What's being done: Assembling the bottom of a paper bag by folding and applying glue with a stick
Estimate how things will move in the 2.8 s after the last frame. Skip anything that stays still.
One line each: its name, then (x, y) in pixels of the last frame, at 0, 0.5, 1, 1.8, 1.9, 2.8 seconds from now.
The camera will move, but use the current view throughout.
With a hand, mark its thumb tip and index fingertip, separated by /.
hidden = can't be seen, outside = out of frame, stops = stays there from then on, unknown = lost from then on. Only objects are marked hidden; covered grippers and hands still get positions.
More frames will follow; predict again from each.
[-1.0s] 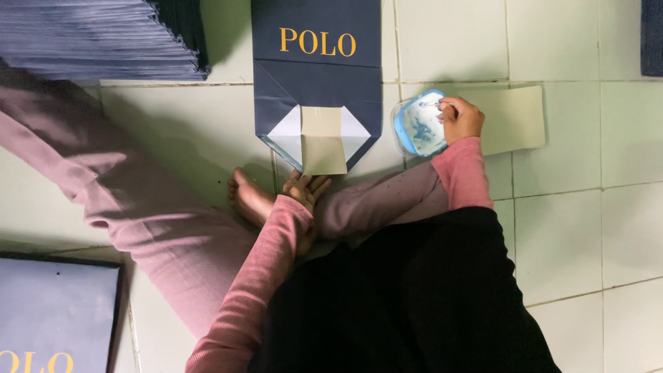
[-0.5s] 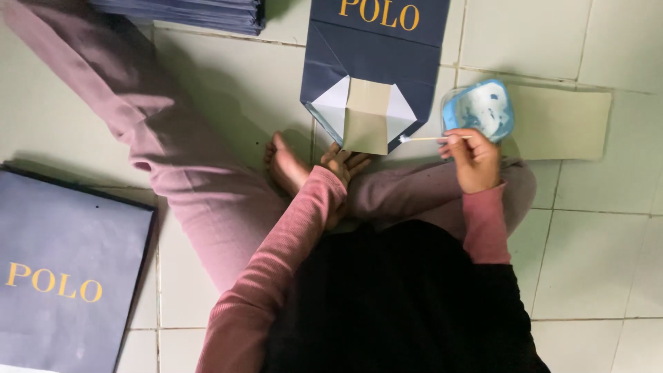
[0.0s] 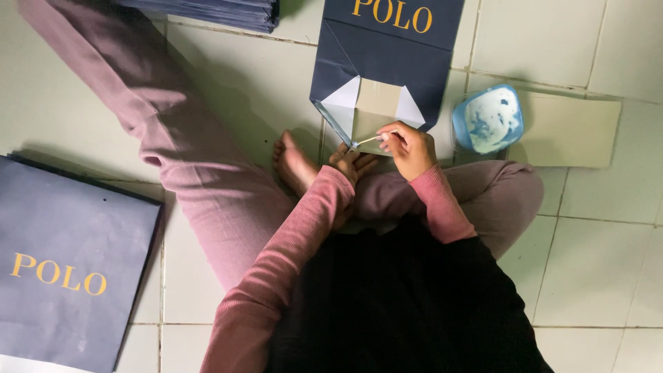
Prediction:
thin glue applicator stick: (370, 140) (401, 146) (373, 139) (374, 140) (390, 143) (389, 147)
right hand: (388, 134)/(380, 133) (416, 141)/(408, 142) (389, 133)/(381, 133) (391, 138)/(381, 137) (405, 142)/(397, 141) (414, 146)/(397, 145)

